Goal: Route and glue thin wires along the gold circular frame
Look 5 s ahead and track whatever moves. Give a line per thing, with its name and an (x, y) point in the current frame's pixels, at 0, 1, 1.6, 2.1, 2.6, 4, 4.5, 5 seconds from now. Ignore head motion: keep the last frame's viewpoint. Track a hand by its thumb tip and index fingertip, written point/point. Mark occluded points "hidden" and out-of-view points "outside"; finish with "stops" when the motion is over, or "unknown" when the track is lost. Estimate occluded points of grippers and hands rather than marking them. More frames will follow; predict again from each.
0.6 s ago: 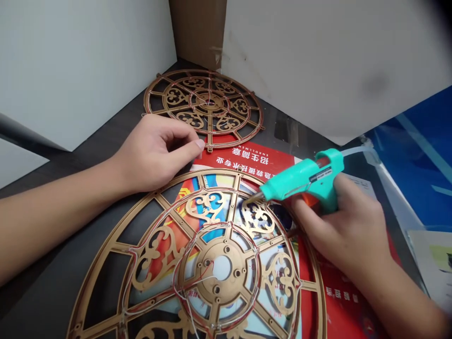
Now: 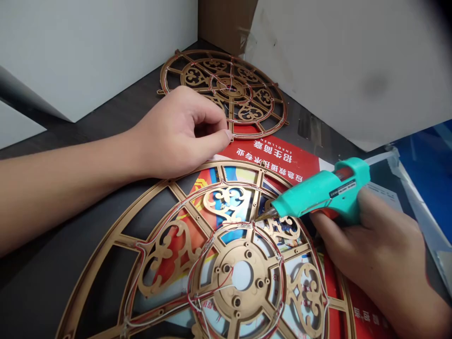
right hand: (321, 208)/(355, 227) (323, 209)/(355, 225) (324, 206)/(354, 225) (325, 205)/(353, 225) (328, 208)/(355, 225) (322, 206)/(351, 223) (319, 205)/(347, 222) (318, 204)/(347, 223)

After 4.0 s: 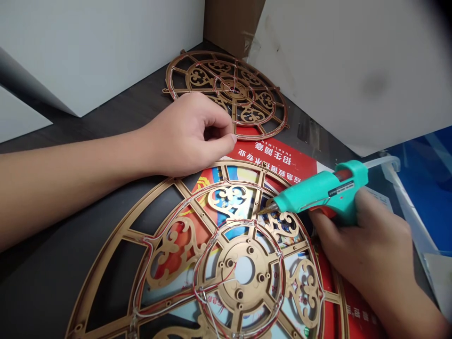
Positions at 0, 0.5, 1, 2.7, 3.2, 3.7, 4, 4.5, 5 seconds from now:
teal hot glue gun: (329, 189) (325, 190) (324, 191) (332, 184) (329, 190) (323, 191) (324, 190) (332, 187) (373, 159)
left hand: (230, 139)/(220, 157) (230, 138)/(220, 157) (228, 139)/(221, 157) (242, 229)/(240, 231) (243, 214)/(235, 225) (215, 200)/(198, 203) (222, 203)/(208, 208) (230, 206)/(214, 208) (260, 157)/(249, 152)
right hand: (319, 208)/(346, 223) (316, 206)/(342, 223) (316, 205)/(342, 224) (318, 203)/(352, 214) (317, 205)/(347, 218) (316, 207)/(349, 224) (319, 209)/(356, 225) (319, 204)/(356, 219) (346, 189)/(344, 178)

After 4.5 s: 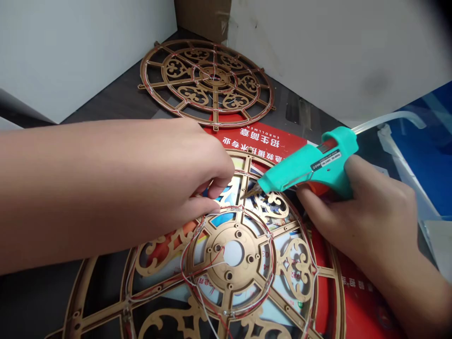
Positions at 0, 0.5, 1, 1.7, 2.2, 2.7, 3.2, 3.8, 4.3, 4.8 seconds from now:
teal hot glue gun: (316, 165) (361, 130) (333, 145) stops
thin wooden stick: hidden (315, 184) (315, 184) (324, 194) (312, 203) (300, 205) (303, 215) (297, 207) (302, 225) (300, 223)
left hand: (215, 195)/(196, 199) (233, 141)/(225, 138) (197, 96)/(190, 67) (196, 109)/(203, 101) (197, 111)/(203, 106) (198, 113)/(204, 107) (199, 113)/(206, 108) (199, 113)/(208, 110) (200, 112)/(207, 115) (235, 197)/(208, 195)
right hand: (306, 184)/(343, 194) (336, 166)/(334, 155) (338, 164)/(341, 159) (303, 197)/(310, 198) (307, 190)/(300, 208) (296, 197)/(288, 212) (287, 211)/(281, 221) (290, 194)/(288, 219) (282, 219)/(280, 225) (283, 222)/(279, 233)

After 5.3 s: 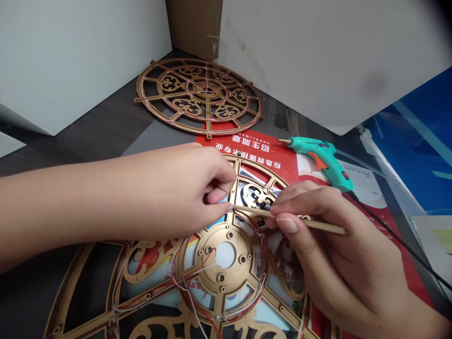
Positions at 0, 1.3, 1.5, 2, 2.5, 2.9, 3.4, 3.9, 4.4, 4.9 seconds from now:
thin wooden stick: (290, 219) (285, 198) (299, 195) (314, 192) (302, 213) (301, 215) (291, 229) (288, 234) (289, 220) (286, 212)
left hand: (232, 206)/(203, 202) (219, 201)/(207, 202) (226, 205)/(210, 192) (216, 170)/(207, 164) (219, 171)/(212, 162) (227, 167)/(212, 162) (228, 174)/(213, 161) (226, 175)/(212, 159) (229, 174)/(213, 161) (227, 175)/(213, 163)
right hand: (274, 218)/(272, 230) (276, 184)/(276, 213) (292, 180)/(286, 201) (318, 185)/(299, 191) (292, 207)/(283, 218) (289, 210)/(283, 219) (281, 230)/(277, 237) (277, 237)/(270, 248) (276, 216)/(271, 225) (279, 206)/(272, 215)

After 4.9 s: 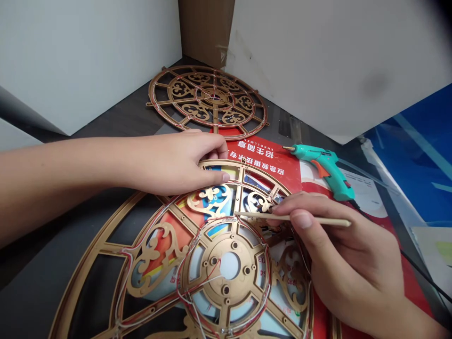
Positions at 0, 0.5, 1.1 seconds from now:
thin wooden stick: (292, 218) (296, 245) (298, 246)
left hand: (233, 179)/(219, 167) (242, 223)/(217, 178) (241, 210)/(220, 176)
right hand: (285, 211)/(278, 220) (275, 246)/(275, 260) (273, 242)/(275, 256)

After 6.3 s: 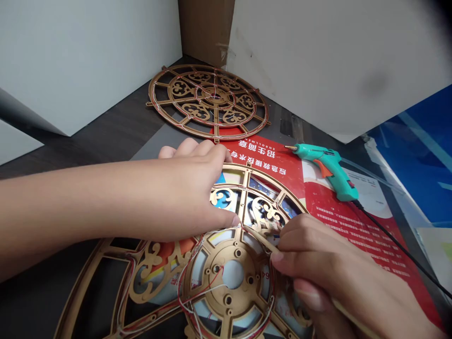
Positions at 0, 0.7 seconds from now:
thin wooden stick: (307, 273) (314, 267)
right hand: (224, 307)/(243, 256) (283, 256)/(274, 269)

